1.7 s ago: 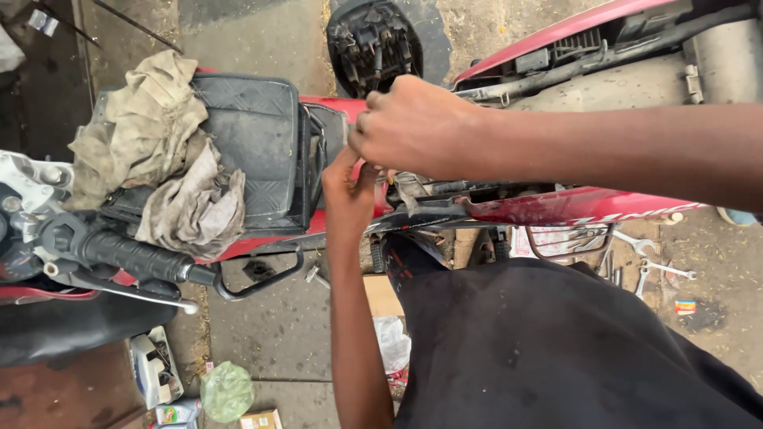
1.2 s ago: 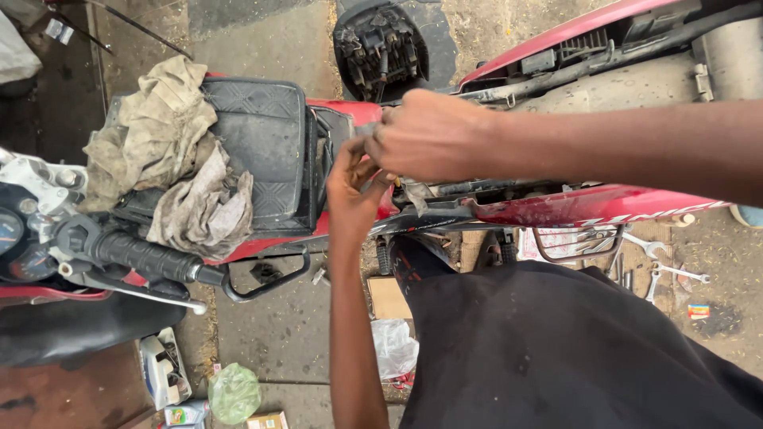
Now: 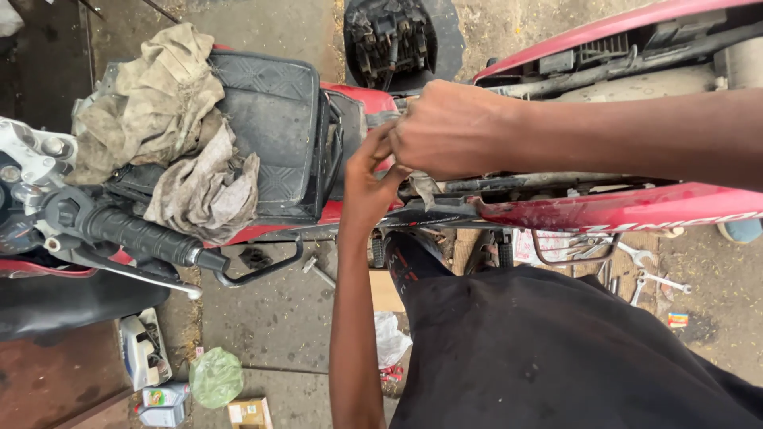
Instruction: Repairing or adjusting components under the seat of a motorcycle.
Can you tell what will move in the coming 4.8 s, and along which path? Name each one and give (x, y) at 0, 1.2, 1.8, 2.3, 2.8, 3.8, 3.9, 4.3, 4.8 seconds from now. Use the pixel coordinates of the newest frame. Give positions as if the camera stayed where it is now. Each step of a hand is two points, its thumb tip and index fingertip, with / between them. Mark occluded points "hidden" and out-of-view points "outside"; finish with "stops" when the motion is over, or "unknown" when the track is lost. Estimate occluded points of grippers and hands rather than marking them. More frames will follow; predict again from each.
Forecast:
screwdriver with yellow shaft and green handle: hidden hidden hidden (398, 181) (415, 189) (401, 188) (397, 187) (392, 188) (398, 194)
left hand: (412, 165)/(405, 136) (416, 172)/(403, 135) (391, 189)/(373, 155) (192, 245)/(171, 242) (184, 222)/(173, 216) (193, 222)/(179, 219) (195, 222)/(181, 219) (206, 227)/(194, 219) (197, 219)/(185, 214)
right hand: (421, 152)/(432, 136) (415, 155)/(411, 140) (425, 179)/(427, 164) (425, 201)/(427, 183) (418, 205)/(435, 191) (406, 194)/(416, 180) (407, 198)/(408, 177) (396, 200)/(403, 189) (404, 200)/(412, 188)

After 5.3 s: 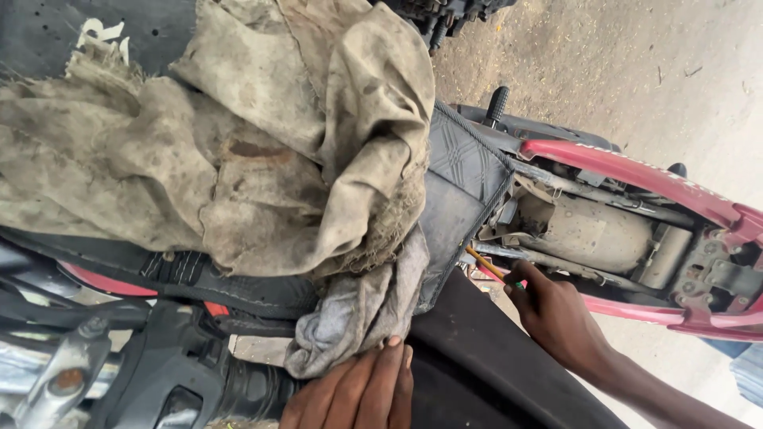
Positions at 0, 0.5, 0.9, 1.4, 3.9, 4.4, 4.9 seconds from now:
screwdriver with yellow shaft and green handle: (501, 275) (501, 290) (500, 268) (515, 269) (494, 266) stops
left hand: (402, 349)/(392, 342) (398, 351)/(384, 344) (394, 338)/(383, 329) (357, 345)/(340, 345) (373, 343)/(361, 335) unknown
right hand: (510, 287)/(518, 279) (520, 290)/(513, 292) (518, 295)/(520, 278) (528, 292)/(530, 276) (507, 290)/(506, 270) (504, 285)/(505, 285) (514, 278)/(509, 276)

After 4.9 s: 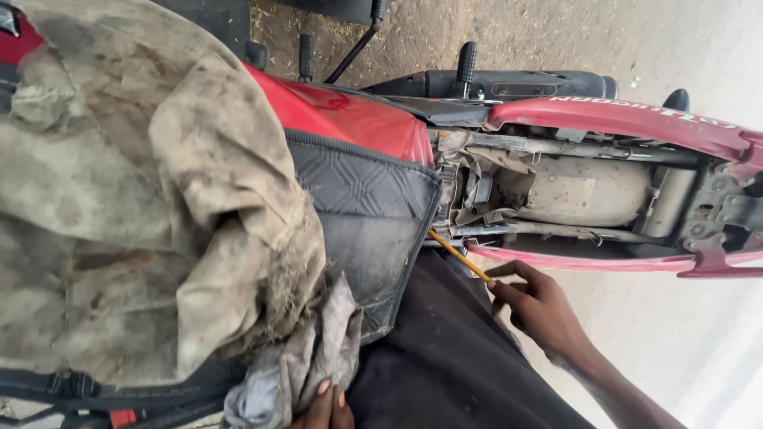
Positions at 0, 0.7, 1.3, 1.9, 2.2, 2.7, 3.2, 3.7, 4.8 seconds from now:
screwdriver with yellow shaft and green handle: (476, 271) (468, 276) (477, 277) (534, 293) (519, 246) (503, 240) (497, 233) (484, 235) (479, 244)
left hand: (337, 409)/(325, 401) (346, 398)/(335, 392) (334, 378)/(322, 374) (506, 365)/(484, 338) (532, 288)/(513, 259) (481, 282)/(487, 242) (486, 264)/(478, 237) (479, 263)/(462, 247) (467, 267)/(464, 249)
right hand: (494, 280)/(490, 276) (480, 296)/(485, 289) (496, 287)/(496, 290) (562, 348)/(555, 313) (525, 349)/(515, 283) (485, 245)/(497, 199) (485, 216)/(484, 204) (482, 226)/(471, 209) (474, 222)/(475, 202)

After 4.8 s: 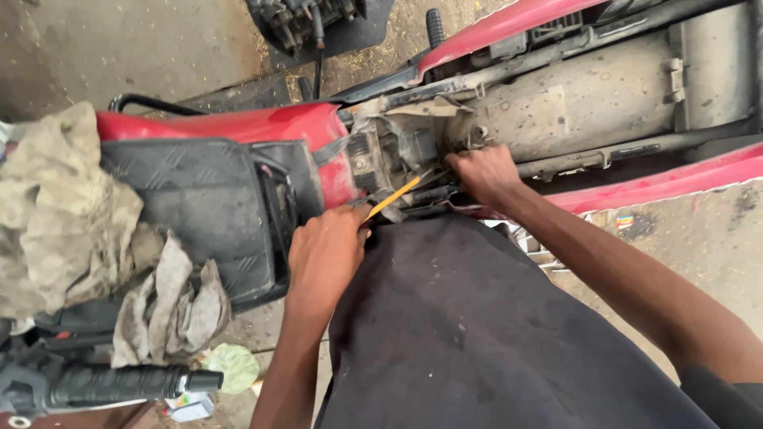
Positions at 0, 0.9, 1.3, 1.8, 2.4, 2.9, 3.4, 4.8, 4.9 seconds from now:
screwdriver with yellow shaft and green handle: (378, 207) (388, 198) (395, 199) (408, 186) (419, 183) (437, 174) (431, 184) (437, 176) (445, 164)
left hand: (367, 232)/(365, 217) (366, 217)/(374, 202) (371, 221)/(375, 214) (386, 211)/(386, 208) (403, 206)/(402, 207) (436, 195)/(442, 186) (461, 182)/(448, 171) (452, 185)/(458, 154) (450, 178)/(462, 140)
right hand: (463, 186)/(456, 165) (465, 183)/(457, 176) (457, 191)/(451, 167) (450, 190)/(443, 167) (451, 187)/(447, 172) (478, 176)/(469, 152) (427, 204)/(425, 185) (439, 186)/(492, 172) (451, 196)/(517, 188)

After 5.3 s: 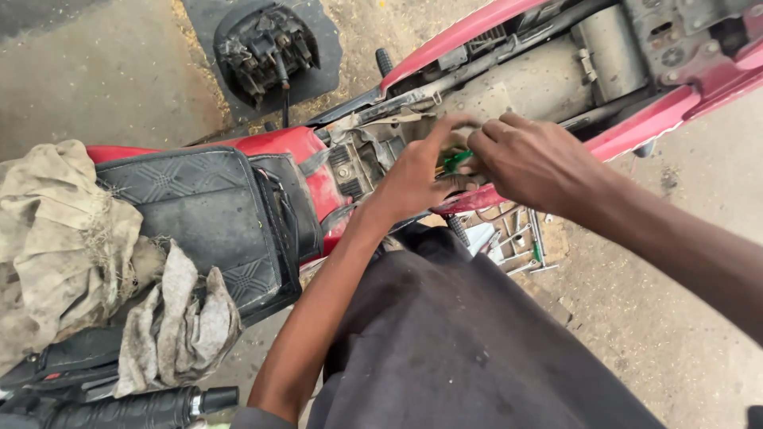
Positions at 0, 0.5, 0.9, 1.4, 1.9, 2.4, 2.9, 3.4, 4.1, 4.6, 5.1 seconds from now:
screwdriver with yellow shaft and green handle: (451, 162) (460, 155) (456, 160) (453, 160) (460, 157) (456, 171) (458, 182) (474, 181) stops
left hand: (474, 180)/(474, 122) (459, 164)/(478, 129) (467, 172)/(472, 146) (476, 174)/(479, 144) (468, 174)/(457, 144) (475, 195)/(470, 154) (453, 190)/(438, 144) (244, 372)/(224, 366) (263, 384)/(245, 378) (254, 369)/(236, 364) (281, 385)/(262, 377)
right hand: (479, 166)/(470, 136) (476, 165)/(479, 140) (466, 152)/(511, 155) (469, 149)/(515, 158) (471, 146)/(508, 159) (465, 166)/(498, 157) (491, 182)/(482, 165) (488, 181)/(488, 181) (486, 175)/(502, 181) (504, 194)/(498, 175) (496, 180)/(498, 182)

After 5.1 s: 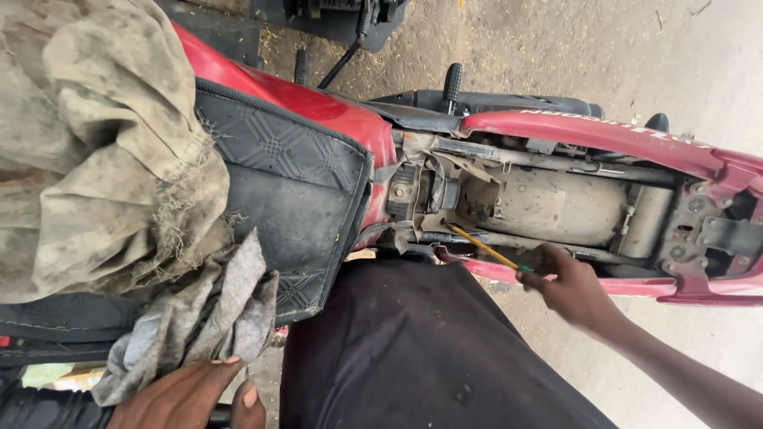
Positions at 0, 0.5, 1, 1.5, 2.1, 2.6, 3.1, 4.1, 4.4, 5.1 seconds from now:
screwdriver with yellow shaft and green handle: (503, 260) (500, 262) (496, 254) (492, 259) (509, 259) (515, 240) (519, 222) (527, 208) (532, 202) (518, 205)
left hand: (249, 381)/(230, 365) (240, 401)/(223, 383) (234, 380)/(216, 364) (215, 388)/(198, 376) (454, 265)/(461, 251) (436, 178)/(462, 134) (430, 155)/(449, 113) (430, 158)/(445, 151) (429, 157)/(445, 142) (438, 152)/(462, 136)
right hand: (526, 270)/(522, 269) (515, 274)/(523, 262) (513, 269)/(513, 268) (508, 270)/(520, 259) (525, 268)/(523, 258) (521, 257)/(522, 246) (526, 236)/(528, 224) (537, 216)/(531, 208) (533, 214)/(531, 203) (528, 223)/(517, 206)

